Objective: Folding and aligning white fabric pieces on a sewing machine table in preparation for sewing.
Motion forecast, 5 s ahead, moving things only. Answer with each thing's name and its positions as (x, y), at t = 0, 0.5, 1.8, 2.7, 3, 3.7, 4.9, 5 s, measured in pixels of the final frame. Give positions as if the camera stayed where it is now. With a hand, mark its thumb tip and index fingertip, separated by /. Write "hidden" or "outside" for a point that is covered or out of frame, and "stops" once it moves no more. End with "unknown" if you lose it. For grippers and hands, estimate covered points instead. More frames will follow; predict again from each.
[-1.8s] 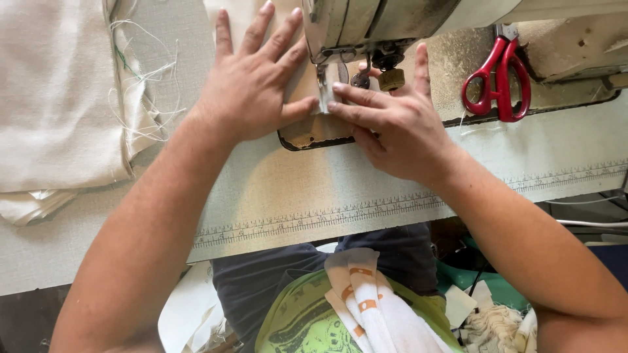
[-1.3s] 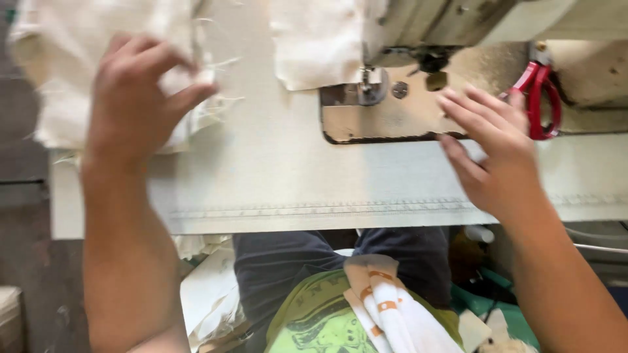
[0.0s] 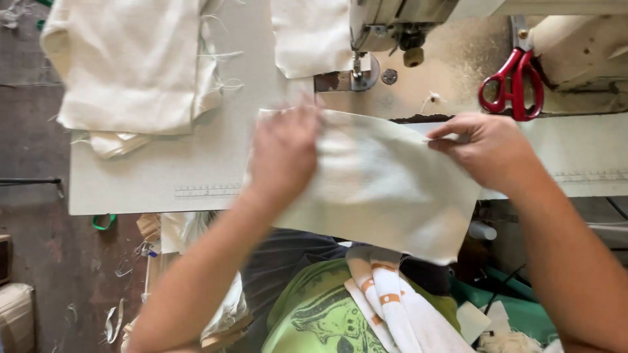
white fabric piece: (373, 181) (356, 174) (328, 166) (325, 172) (326, 156) (320, 133) (330, 131) (330, 123)
left hand: (294, 134)/(318, 101) (271, 121)/(270, 129) (257, 95)/(261, 90) (368, 143)/(359, 95) (367, 126)/(357, 80) (371, 239)/(353, 198) (372, 190)/(367, 158) (374, 187)/(367, 150)
right hand: (429, 146)/(427, 138) (456, 140)/(456, 143) (431, 213)/(420, 188) (359, 123)/(362, 92) (359, 104)/(363, 74) (411, 144)/(411, 140) (382, 250)/(370, 241) (379, 239)/(371, 236)

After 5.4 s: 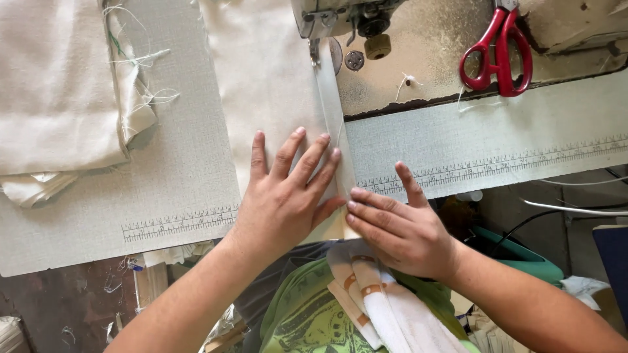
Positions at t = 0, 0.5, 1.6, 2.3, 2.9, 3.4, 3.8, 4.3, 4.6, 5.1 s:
white fabric piece: (283, 113) (270, 72) (251, 1) (249, 37) stops
white fabric piece: (57, 86) (57, 86) (57, 86) (45, 55) (318, 186) (313, 178) (314, 181) (309, 175) (311, 179) (288, 174)
left hand: (347, 199)/(338, 150) (333, 180)/(318, 125) (316, 51)/outside (42, 87)/(41, 125) (222, 136)/(263, 91) (184, 119)/(214, 125) (205, 136)/(204, 147) (208, 128)/(211, 126) (203, 120)/(203, 132) (265, 138)/(230, 113)
right hand: (355, 234)/(344, 222) (352, 200)/(338, 188) (340, 78)/(321, 60) (348, 161)/(338, 147) (411, 195)/(402, 169) (439, 129)/(431, 133) (432, 148)/(424, 143) (421, 147)/(433, 139) (422, 139)/(421, 142) (388, 238)/(393, 248)

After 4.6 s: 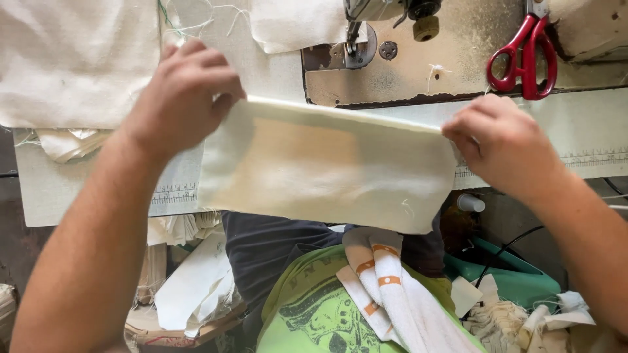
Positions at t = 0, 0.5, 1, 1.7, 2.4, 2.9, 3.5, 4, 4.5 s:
white fabric piece: (329, 165) (305, 163) (326, 142) (323, 129) (322, 147) (331, 142) (330, 106) (323, 61) (316, 13)
left hand: (240, 90)/(239, 102) (297, 114)/(264, 88) (374, 135)/(371, 90) (364, 114)/(358, 64) (366, 245)/(343, 195) (368, 182)/(364, 162) (378, 187)/(371, 146) (368, 177)/(357, 121) (363, 134)/(349, 69)
right hand: (449, 129)/(448, 132) (403, 225)/(405, 236) (367, 130)/(371, 83) (356, 96)/(357, 46) (405, 230)/(389, 221) (392, 270)/(375, 263) (389, 231)/(377, 222) (383, 194)/(369, 176) (378, 151)/(366, 134)

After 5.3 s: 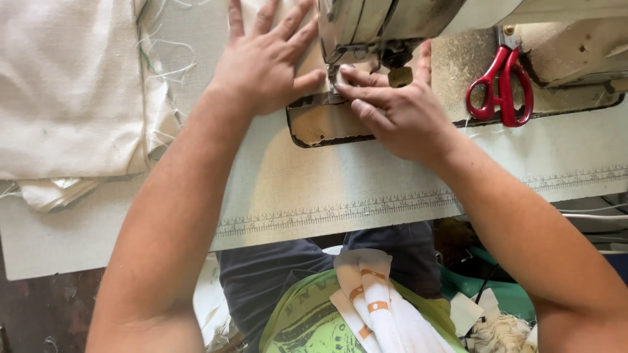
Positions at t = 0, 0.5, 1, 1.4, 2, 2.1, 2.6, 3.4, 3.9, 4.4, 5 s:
white fabric piece: (280, 20) (275, 50) stops
white fabric piece: (67, 88) (71, 73) (64, 52) (298, 168) (352, 175) (340, 173) (329, 191) (322, 186) (331, 186) (311, 189) (304, 189)
left hand: (332, 70)/(319, 14) (113, 139)/(91, 123) (96, 118)/(77, 119) (301, 171)/(277, 122) (237, 180)/(231, 173) (219, 158)/(227, 170) (211, 153)/(213, 164) (210, 144)/(216, 134) (220, 151)/(225, 154) (348, 180)/(334, 139) (346, 159)/(339, 105)
right hand: (354, 103)/(333, 85) (408, 150)/(405, 126) (375, 182)/(369, 163) (374, 177)/(366, 127) (429, 122)/(429, 115) (424, 132)/(422, 109) (433, 148)/(427, 149) (433, 145)/(429, 143) (446, 164)/(439, 166) (364, 284)/(360, 281) (342, 149)/(341, 107)

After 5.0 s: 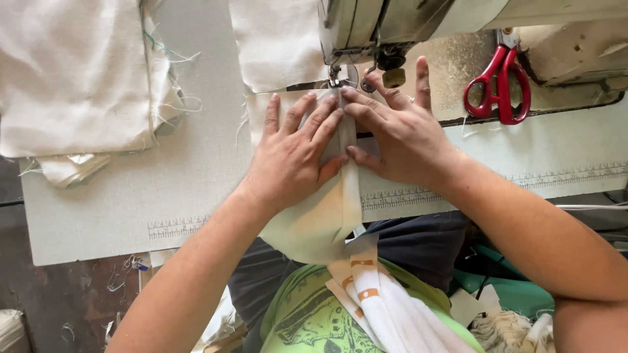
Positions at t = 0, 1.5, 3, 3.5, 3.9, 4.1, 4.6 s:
white fabric piece: (309, 186) (313, 180) (313, 163) (302, 123) (295, 97) (295, 90) (297, 99)
left hand: (348, 158)/(342, 107) (368, 269)/(343, 192) (363, 213)/(355, 170) (356, 205)/(352, 164) (348, 192)/(340, 145) (350, 183)/(338, 136) (353, 188)/(346, 153)
right hand: (344, 149)/(343, 108) (368, 277)/(369, 270) (382, 281)/(369, 265) (367, 232)/(355, 219) (381, 209)/(367, 174) (366, 201)/(375, 169) (368, 201)/(357, 188)

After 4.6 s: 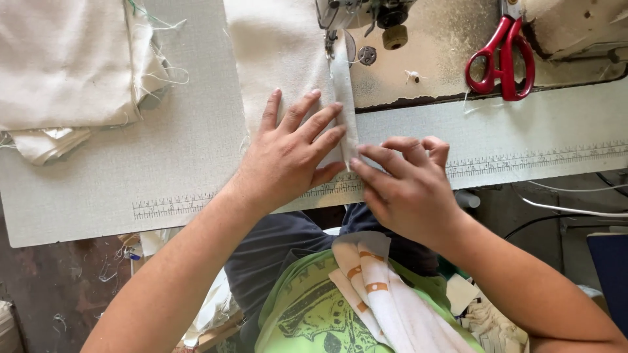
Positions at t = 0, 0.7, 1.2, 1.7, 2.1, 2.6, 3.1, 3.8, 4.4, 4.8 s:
white fabric piece: (289, 69) (288, 59) (284, 31) outside (274, 22) stops
white fabric piece: (64, 61) (64, 61) (64, 61) (64, 61) (64, 61) (49, 25) (335, 187) (329, 175) (318, 172) (309, 175)
left hand: (348, 164)/(341, 128) (345, 163)/(338, 117) (335, 119)/(328, 89) (331, 68)/(327, 18) (207, 32)/outside (63, 47)/(56, 49) (312, 163)/(307, 118) (218, 132)/(223, 137) (227, 122)/(225, 119) (217, 105)/(221, 127)
right hand: (364, 178)/(353, 163) (379, 170)/(350, 168) (376, 134)/(344, 130) (367, 82)/(334, 74) (430, 84)/(400, 64) (366, 136)/(351, 119) (400, 128)/(394, 93) (436, 117)/(432, 125) (429, 137)/(436, 130) (424, 160)/(420, 155)

